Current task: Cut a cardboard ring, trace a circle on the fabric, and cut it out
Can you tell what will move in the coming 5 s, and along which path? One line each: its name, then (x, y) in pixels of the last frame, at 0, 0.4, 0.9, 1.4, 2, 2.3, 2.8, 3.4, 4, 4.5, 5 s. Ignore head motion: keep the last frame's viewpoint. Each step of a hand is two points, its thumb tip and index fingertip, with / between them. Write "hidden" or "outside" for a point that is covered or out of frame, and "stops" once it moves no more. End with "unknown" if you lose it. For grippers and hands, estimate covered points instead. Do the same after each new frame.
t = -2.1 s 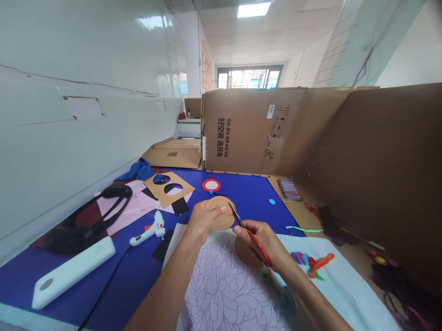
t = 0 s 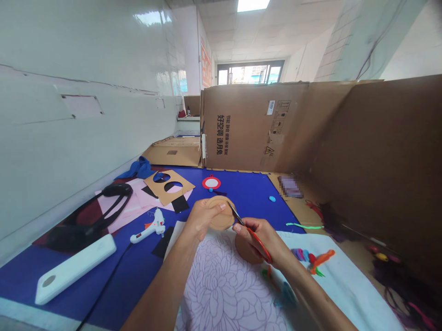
brown cardboard disc: (221, 212) (221, 211) (222, 212) (222, 212) (222, 212) (222, 212) (222, 213) (222, 213) (221, 213) (223, 209) (228, 203)
red-handled scissors: (249, 231) (248, 229) (249, 229) (249, 229) (250, 230) (249, 230) (249, 230) (249, 230) (249, 231) (252, 228) (255, 224)
right hand: (229, 226)/(246, 238) (231, 223)/(241, 238) (233, 221)/(238, 236) (229, 224)/(242, 236) (229, 226)/(243, 236) (229, 226)/(242, 236) (229, 226)/(242, 237) (229, 226)/(242, 237) (228, 227)/(244, 238) (234, 222)/(246, 235) (237, 218)/(246, 231)

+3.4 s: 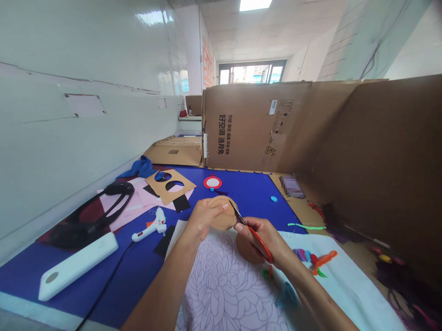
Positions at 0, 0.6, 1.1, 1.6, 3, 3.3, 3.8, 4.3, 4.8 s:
brown cardboard disc: (223, 212) (222, 213) (225, 208) (229, 202) (224, 205) stops
right hand: (230, 226)/(244, 236) (230, 227)/(245, 237) (235, 221)/(247, 235) (238, 217)/(247, 230) (234, 219)/(240, 231) stops

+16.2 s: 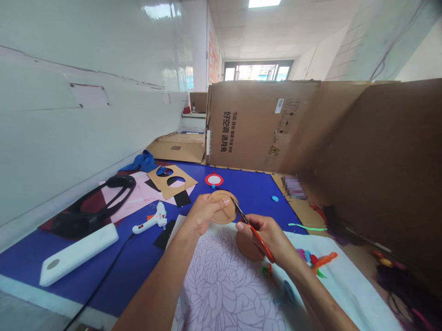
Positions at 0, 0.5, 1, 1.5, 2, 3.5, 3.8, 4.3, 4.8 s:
brown cardboard disc: (222, 207) (223, 207) (223, 208) (222, 208) (226, 201) (226, 197) stops
right hand: (233, 225)/(249, 236) (233, 226)/(249, 235) (233, 226)/(249, 235) (233, 227)/(248, 236) (235, 218)/(247, 230) (240, 211)/(243, 227) (239, 211)/(243, 227) (235, 212)/(244, 227) (235, 213)/(241, 225)

